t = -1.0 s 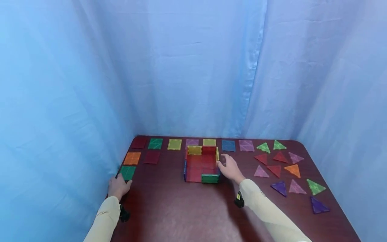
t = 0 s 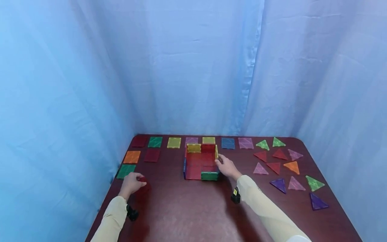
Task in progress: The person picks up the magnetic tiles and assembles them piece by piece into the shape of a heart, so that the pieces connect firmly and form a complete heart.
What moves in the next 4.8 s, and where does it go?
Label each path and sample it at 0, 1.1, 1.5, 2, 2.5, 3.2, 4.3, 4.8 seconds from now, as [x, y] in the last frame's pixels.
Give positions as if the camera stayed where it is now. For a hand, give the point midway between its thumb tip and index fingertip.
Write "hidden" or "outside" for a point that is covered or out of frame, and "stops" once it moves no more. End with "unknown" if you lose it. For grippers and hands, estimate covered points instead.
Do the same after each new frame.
red square tile: [141, 184] [194, 174] [195, 176] [195, 176] [199, 178] stops
green square tile: [126, 171] [126, 171] [126, 171] [126, 171] [126, 171] [126, 171] [159, 164] [197, 147]
left hand: [149, 179] [200, 174] [202, 175] [202, 175] [188, 158] [162, 161] [163, 165] [196, 153]
right hand: [220, 156] [220, 157] [220, 156] [219, 158] [219, 161] [226, 163] stops

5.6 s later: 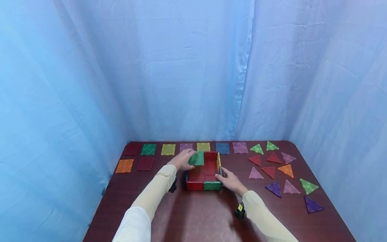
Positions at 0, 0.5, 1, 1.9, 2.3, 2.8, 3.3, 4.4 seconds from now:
red square tile: [145, 164] [145, 164] [153, 167] [167, 171] [171, 162] [194, 147] [210, 153] [212, 158]
left hand: [199, 159] [188, 155] unknown

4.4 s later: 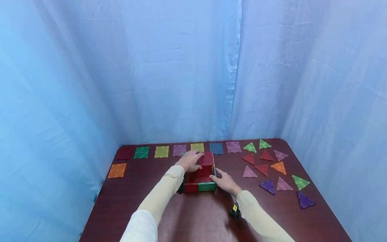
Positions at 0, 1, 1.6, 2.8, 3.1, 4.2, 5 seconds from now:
orange square tile: [117, 171] [117, 171] [117, 170] [145, 177] [155, 174] [189, 174] [173, 177]
left hand: [206, 160] [157, 158] [129, 177] [150, 177] [160, 172] [195, 173] [186, 168]

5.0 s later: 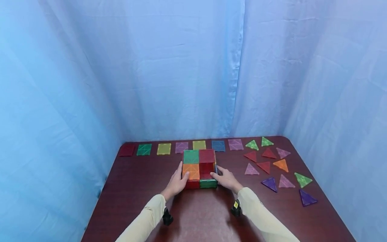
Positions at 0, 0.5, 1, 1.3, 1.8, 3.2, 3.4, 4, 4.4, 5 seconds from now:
multicolored magnetic tile box: [200, 169] [186, 171] [183, 170] stops
blue square tile: [218, 146] [218, 146] [218, 146] [218, 146] [219, 153] [195, 160] [191, 168] [191, 172] [191, 172] [141, 189]
left hand: [188, 166] [176, 168] [171, 164] stops
right hand: [216, 169] [203, 168] [213, 156] [222, 153] [219, 158] [199, 162] [193, 170] [193, 174] [193, 174] [203, 166]

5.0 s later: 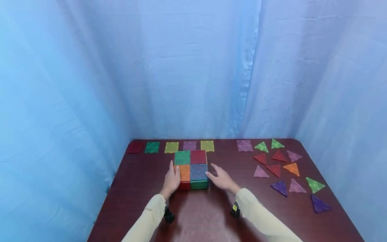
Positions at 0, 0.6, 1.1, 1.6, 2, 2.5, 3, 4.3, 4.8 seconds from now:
multicolored magnetic tile box: [191, 170] [167, 176] [144, 183] stops
pink triangle tile: [260, 173] [260, 173] [260, 173] [259, 170] [239, 172] [208, 175] [206, 175] stops
red triangle tile: [261, 159] [261, 159] [261, 159] [261, 159] [261, 159] [261, 159] [261, 159] [222, 166] [211, 170]
left hand: [178, 163] [153, 169] [130, 176] [129, 177] [131, 175] [184, 165] [208, 179] stops
right hand: [211, 166] [186, 175] [181, 180] [256, 173] [239, 175] [213, 180] [228, 168] [223, 171] [212, 177]

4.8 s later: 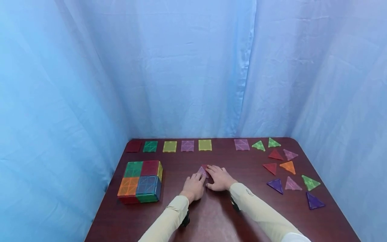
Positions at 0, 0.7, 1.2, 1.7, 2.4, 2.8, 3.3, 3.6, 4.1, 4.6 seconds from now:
red triangle tile: [271, 168] [271, 168] [271, 168] [271, 168] [261, 167] [235, 169] [215, 171] [215, 172] [213, 171] [211, 166]
left hand: [207, 179] [210, 180] [211, 180] [211, 180] [211, 180] [211, 180] [208, 180] [200, 175] [202, 174] [199, 166]
right hand: [210, 175] [211, 177] [212, 174] [246, 163] [261, 169] [237, 171] [217, 174] [221, 170] [219, 171] [216, 163]

